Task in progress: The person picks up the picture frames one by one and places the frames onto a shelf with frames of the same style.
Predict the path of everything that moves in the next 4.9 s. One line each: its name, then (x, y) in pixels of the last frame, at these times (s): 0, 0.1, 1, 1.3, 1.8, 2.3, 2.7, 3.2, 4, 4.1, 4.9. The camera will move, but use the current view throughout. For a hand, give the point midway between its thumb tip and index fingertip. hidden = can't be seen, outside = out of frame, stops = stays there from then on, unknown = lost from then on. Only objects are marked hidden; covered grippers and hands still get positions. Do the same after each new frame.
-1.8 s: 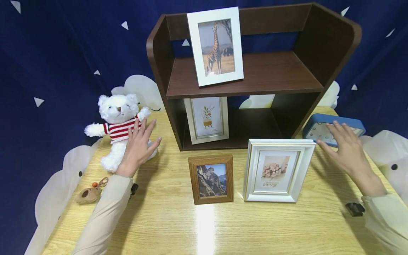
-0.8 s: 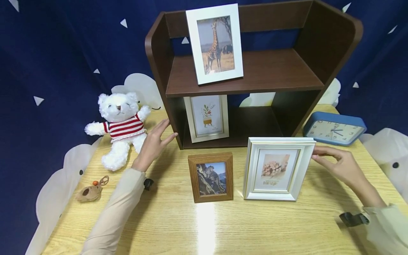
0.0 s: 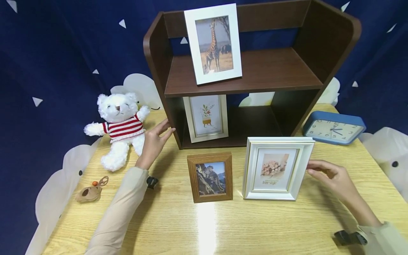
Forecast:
white and gold picture frame with pink flowers photo: (275, 169) (275, 169) (275, 169) (275, 169) (276, 169) (276, 165) (273, 159) (273, 149) (271, 136) (270, 136) (266, 126)
right hand: (308, 168) (307, 169) (299, 176) (298, 177) (300, 176) (301, 173) (299, 167) (297, 159) (296, 145) (295, 144) (290, 134)

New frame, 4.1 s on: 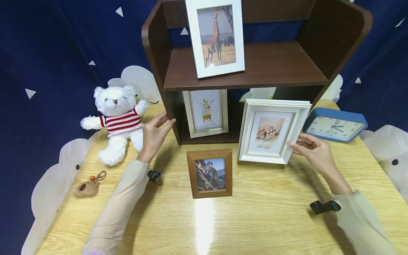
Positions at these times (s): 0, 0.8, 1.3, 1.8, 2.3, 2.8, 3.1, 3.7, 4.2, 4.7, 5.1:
white and gold picture frame with pink flowers photo: (271, 132) (266, 122) (265, 118) (263, 115) (260, 113) stops
right hand: (296, 141) (291, 131) (287, 125) (283, 121) (281, 116) stops

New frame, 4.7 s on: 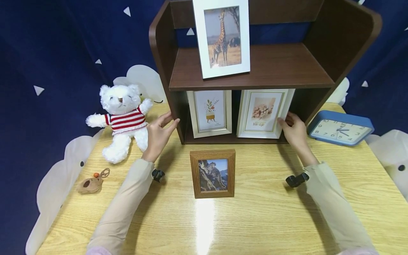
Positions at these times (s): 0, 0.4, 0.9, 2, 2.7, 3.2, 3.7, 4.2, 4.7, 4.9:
right hand: (285, 114) (285, 115) (286, 118) (263, 136) (249, 152) (240, 165) (236, 172) (235, 175) stops

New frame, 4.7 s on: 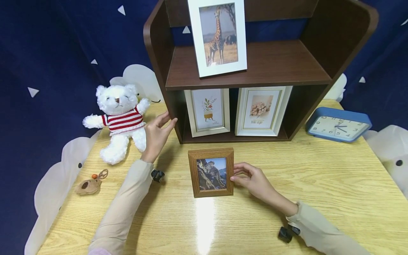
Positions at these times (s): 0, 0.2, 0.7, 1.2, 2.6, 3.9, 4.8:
brown wooden picture frame with leopard photo: (212, 173) (212, 173) (212, 173) (211, 173) (216, 169) (241, 137) (260, 113)
right hand: (233, 174) (233, 174) (233, 174) (233, 174) (236, 172) (265, 143) (288, 120)

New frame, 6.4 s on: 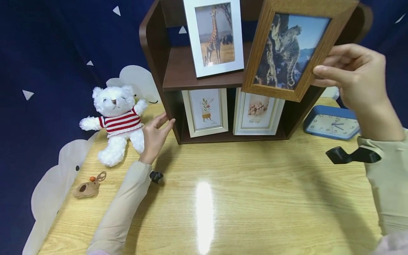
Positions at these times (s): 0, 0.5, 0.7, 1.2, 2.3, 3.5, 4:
left hand: (173, 116) (170, 136) (167, 141) (162, 144) (152, 138) stops
right hand: (321, 63) (318, 60) (319, 59) (319, 58) (317, 56) (312, 54) (315, 61)

